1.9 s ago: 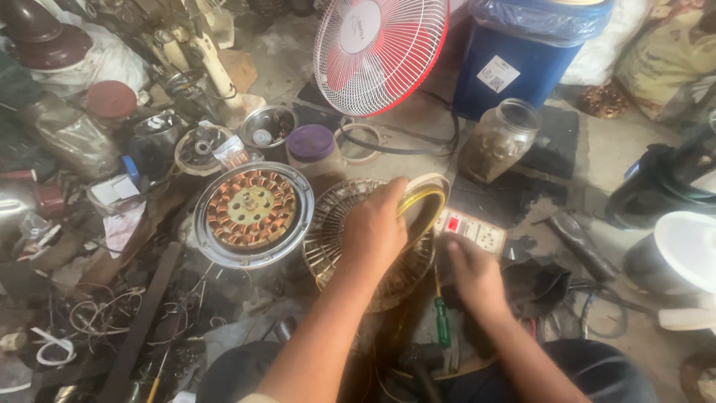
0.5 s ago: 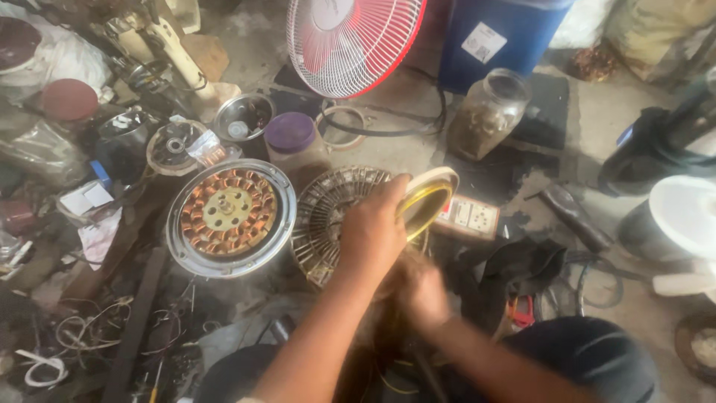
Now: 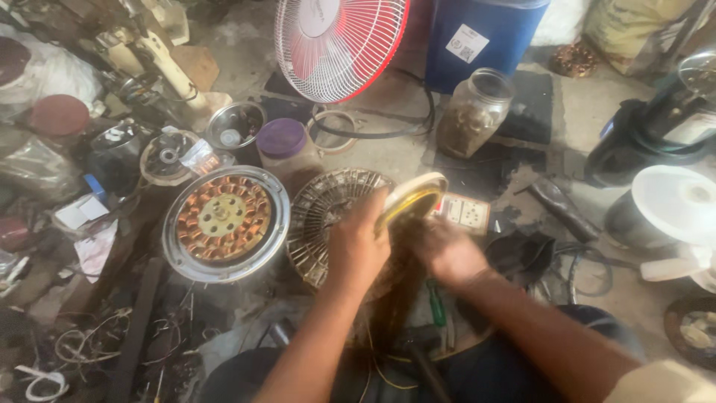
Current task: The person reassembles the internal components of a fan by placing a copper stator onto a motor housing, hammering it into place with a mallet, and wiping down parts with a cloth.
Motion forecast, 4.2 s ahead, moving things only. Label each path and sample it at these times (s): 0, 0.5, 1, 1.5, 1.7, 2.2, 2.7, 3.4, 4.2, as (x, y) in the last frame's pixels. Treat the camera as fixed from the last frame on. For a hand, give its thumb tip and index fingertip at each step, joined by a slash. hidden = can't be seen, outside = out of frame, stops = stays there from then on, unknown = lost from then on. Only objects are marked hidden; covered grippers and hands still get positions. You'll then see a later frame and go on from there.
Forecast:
round cream motor cover with yellow ring: (412, 201) (419, 202) (424, 213) (410, 211) (414, 199) (429, 200) (423, 203) (396, 206) (393, 210)
left hand: (382, 220)/(386, 190) (402, 203)/(403, 175) (397, 225)/(399, 188) (395, 219)/(387, 180) (420, 202)/(405, 183) (430, 203)/(416, 189) (423, 203)/(409, 184) (383, 215)/(364, 194) (385, 212)/(368, 187)
right hand: (420, 254)/(405, 236) (411, 265)/(398, 246) (390, 269)/(385, 255) (400, 274)/(386, 246) (416, 269)/(400, 251) (404, 271)/(394, 251) (393, 284)/(382, 268) (415, 267)/(398, 245) (423, 269)/(401, 246)

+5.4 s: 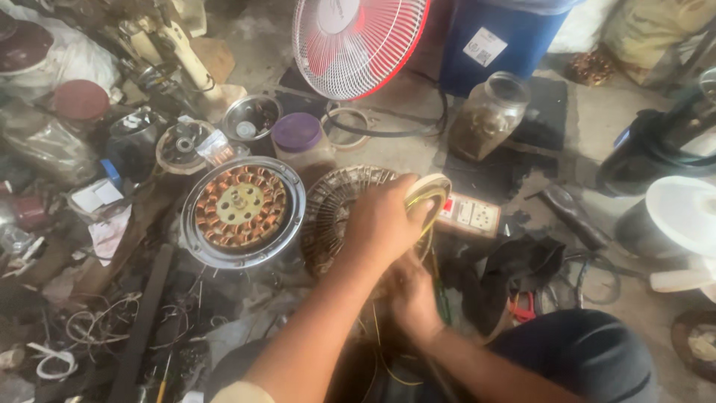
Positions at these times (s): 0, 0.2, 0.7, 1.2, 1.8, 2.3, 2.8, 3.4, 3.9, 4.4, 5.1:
round cream motor cover with yellow ring: (427, 201) (425, 198) (420, 200) (419, 200) (417, 198) (416, 202) (419, 203) (438, 192) (439, 194) (448, 191) (437, 194)
small grey-brown scouring scrap: hidden hidden hidden (438, 249) (426, 228) hidden hidden hidden hidden hidden hidden
left hand: (429, 205)/(415, 179) (424, 206)/(413, 177) (413, 206)/(398, 180) (411, 207)/(396, 183) (408, 208)/(392, 182) (408, 206)/(391, 182) (408, 214)/(397, 187) (437, 197)/(423, 181) (435, 197)/(422, 181) (440, 199)/(426, 176) (440, 197)/(422, 184)
right hand: (397, 274)/(384, 256) (431, 260)/(420, 241) (420, 272)/(418, 258) (441, 260)/(435, 246) (420, 259)/(413, 241) (400, 268)/(390, 252) (402, 272)/(392, 255) (428, 241)/(417, 232) (435, 260)/(423, 242) (439, 243)/(433, 229) (403, 273)/(392, 253)

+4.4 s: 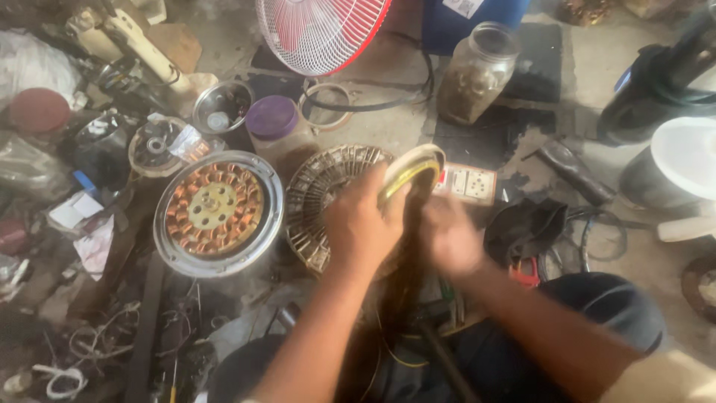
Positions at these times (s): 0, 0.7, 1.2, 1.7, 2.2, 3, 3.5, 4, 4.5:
round cream motor cover with yellow ring: (412, 179) (404, 182) (386, 196) (379, 198) (415, 193) (357, 220) (359, 218) (368, 221) (364, 232)
small grey-brown scouring scrap: hidden hidden hidden hidden hidden hidden (402, 236) (344, 230) hidden
left hand: (405, 188)/(387, 166) (406, 186)/(386, 174) (381, 195)/(368, 173) (365, 216)/(341, 191) (416, 188)/(399, 163) (318, 218)/(308, 210) (301, 207)/(308, 216) (310, 215)/(329, 233) (384, 257)/(376, 233)
right hand: (419, 230)/(412, 215) (383, 265)/(371, 246) (402, 257)/(387, 239) (402, 258)/(389, 234) (388, 260)/(380, 241) (370, 274)/(356, 251) (407, 225)/(403, 217) (352, 251)/(349, 244) (472, 280)/(479, 246)

